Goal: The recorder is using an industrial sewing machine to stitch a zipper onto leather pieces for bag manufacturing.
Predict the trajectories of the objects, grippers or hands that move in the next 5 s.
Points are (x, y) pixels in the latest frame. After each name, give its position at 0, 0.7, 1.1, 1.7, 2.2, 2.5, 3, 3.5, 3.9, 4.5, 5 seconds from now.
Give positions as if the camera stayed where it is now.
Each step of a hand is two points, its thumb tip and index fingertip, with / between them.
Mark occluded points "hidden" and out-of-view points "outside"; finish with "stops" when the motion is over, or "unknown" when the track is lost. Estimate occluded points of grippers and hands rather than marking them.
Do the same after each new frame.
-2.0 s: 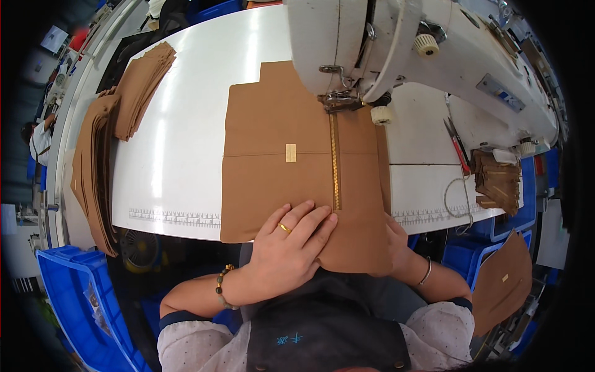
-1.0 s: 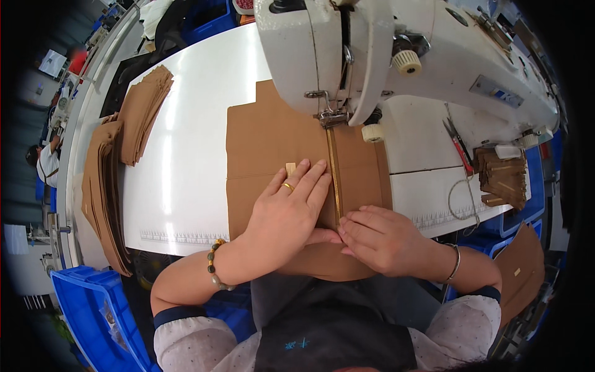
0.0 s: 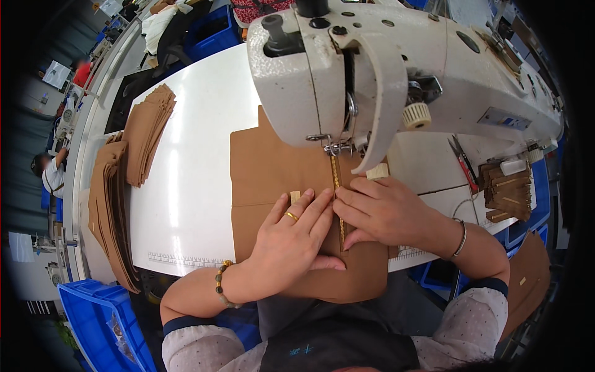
brown leather panel with gold zipper: (311, 203) (310, 203) (310, 179) (311, 166) (308, 152) (308, 150) (306, 149) (305, 150) (301, 148) (291, 141) (285, 136)
left hand: (339, 266)/(326, 203) (338, 261)/(331, 198) (337, 235)/(326, 170) (335, 228)/(327, 183) (333, 204)/(326, 166) (333, 216)/(325, 176) (335, 229)/(324, 179) (335, 229)/(327, 182) (335, 221)/(327, 174) (336, 214)/(327, 169) (337, 211)/(327, 164)
right hand: (351, 244)/(339, 205) (353, 257)/(350, 208) (349, 231)/(347, 182) (352, 226)/(343, 188) (350, 206)/(349, 182) (350, 206)/(349, 185) (345, 211)/(354, 189) (343, 212)/(349, 187) (345, 208)/(346, 178) (370, 170)/(357, 156) (347, 204)/(341, 165)

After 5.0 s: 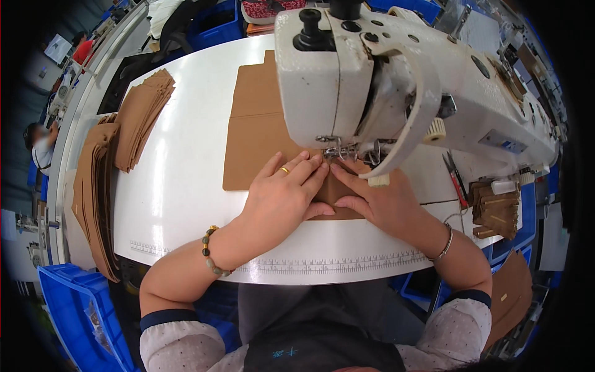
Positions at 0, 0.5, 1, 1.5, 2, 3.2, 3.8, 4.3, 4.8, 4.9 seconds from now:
brown leather panel with gold zipper: (284, 135) (283, 133) (287, 127) (294, 125) (294, 125) (295, 143) (362, 164) (372, 167) (376, 164) (377, 163)
sewing machine handwheel: hidden hidden hidden (557, 143) (557, 142) (553, 148) (555, 141) (555, 156) (555, 152) (556, 147)
left hand: (329, 214)/(323, 167) (329, 207)/(320, 162) (329, 206)/(321, 163) (333, 203)/(328, 162) (333, 204)/(328, 164) (370, 215)/(367, 172) (336, 224)/(327, 208) (355, 207)/(356, 172) (338, 188)/(356, 161) (339, 187)/(356, 160)
right hand: (339, 208)/(336, 169) (339, 205)/(337, 166) (344, 207)/(344, 172) (560, 138)/(554, 134) (562, 146)/(556, 139) (552, 161)/(545, 150) (559, 135)/(554, 131) (556, 156)/(549, 154) (561, 148)/(559, 144) unknown

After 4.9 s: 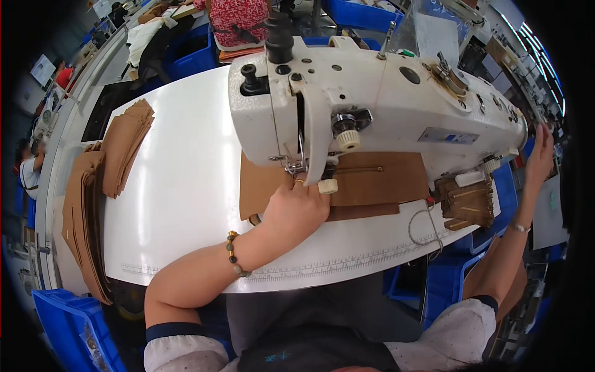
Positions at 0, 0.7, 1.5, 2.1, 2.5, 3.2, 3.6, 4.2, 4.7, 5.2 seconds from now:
brown leather panel with gold zipper: (339, 175) (346, 180) (315, 176) (312, 168) (308, 171) (301, 178) (310, 173) (308, 170) stops
left hand: (306, 200)/(320, 174) (297, 219)/(313, 193) (287, 217)/(293, 204) (277, 157)/(280, 136) (282, 151)/(288, 130) (234, 144)/(232, 126) (294, 220)/(292, 184) (301, 208)/(298, 177) (304, 206)/(296, 176) (306, 206)/(298, 175)
right hand: (536, 134)/(534, 127) (408, 188)/(406, 181) (331, 212)/(318, 190) (323, 201)/(315, 183) (322, 205)/(315, 183) (310, 223)/(303, 191) (324, 213)/(312, 182) (419, 177)/(415, 163) (530, 127)/(524, 125) (535, 121)/(531, 120)

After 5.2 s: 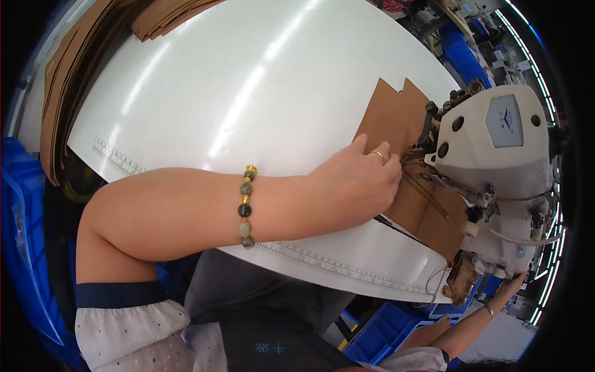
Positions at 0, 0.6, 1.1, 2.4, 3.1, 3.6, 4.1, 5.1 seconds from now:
brown leather panel with gold zipper: (411, 172) (411, 170) (412, 170) (419, 196) (422, 196) (425, 193) (419, 188) (418, 194)
left hand: (380, 203)/(391, 167) (382, 202)/(393, 167) (380, 203)/(388, 171) (364, 198)/(379, 174) (368, 194)/(382, 171) stops
right hand: (528, 268)/(525, 263) (525, 269)/(520, 265) (513, 285)/(513, 279) (390, 196)/(394, 188) (397, 197)/(399, 194) (401, 197)/(404, 192) unknown

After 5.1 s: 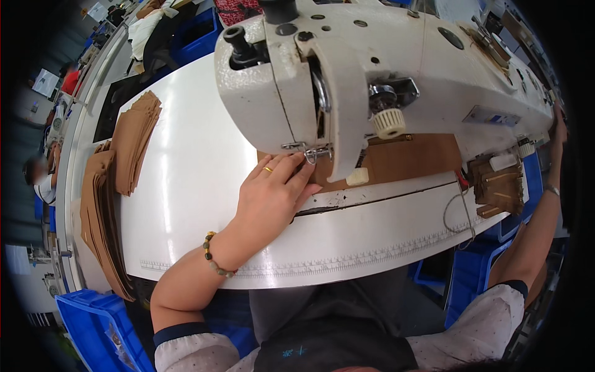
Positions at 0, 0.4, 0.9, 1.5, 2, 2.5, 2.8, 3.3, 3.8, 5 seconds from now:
brown leather panel with gold zipper: (363, 156) (364, 155) (360, 157) (341, 227) (354, 227) (353, 230) (352, 230) (352, 229) (354, 228) (354, 218)
left hand: (315, 190)/(308, 167) (314, 189)/(307, 167) (379, 172)/(368, 145) (297, 204)/(307, 181) (305, 209)/(306, 178) (311, 216)/(311, 179) (315, 218)/(312, 178) (316, 219)/(314, 181) (319, 217)/(314, 178) (316, 208)/(313, 170)

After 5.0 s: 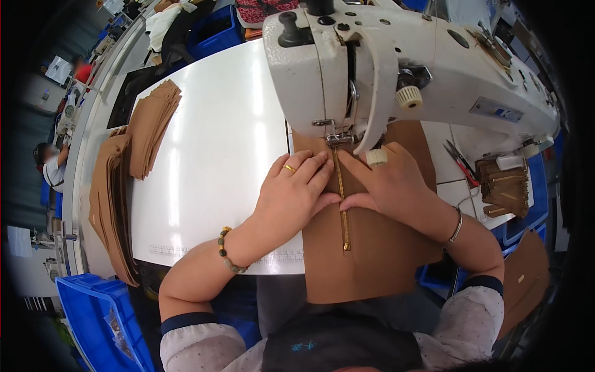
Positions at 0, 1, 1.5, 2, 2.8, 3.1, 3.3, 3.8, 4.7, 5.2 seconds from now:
brown leather panel with gold zipper: (367, 209) (363, 189) (366, 184) (366, 185) (379, 194) (390, 185) (387, 188) (388, 184) (373, 200) (365, 206)
left hand: (330, 198)/(329, 160) (325, 260)/(332, 247) (334, 260)/(339, 244) (335, 258)/(341, 251) (341, 263)/(340, 248) (350, 260)/(348, 243) (352, 263)/(346, 251) (354, 262)/(346, 254) (337, 274)/(343, 253) (321, 282)/(334, 264)
right hand: (346, 213)/(346, 161) (394, 260)/(365, 242) (404, 247)/(392, 259) (407, 246)/(383, 247) (449, 191)/(431, 169) (411, 193)/(399, 179) (383, 210)/(371, 196) (410, 194)/(400, 179) (386, 249)/(366, 232) (358, 271)/(344, 247)

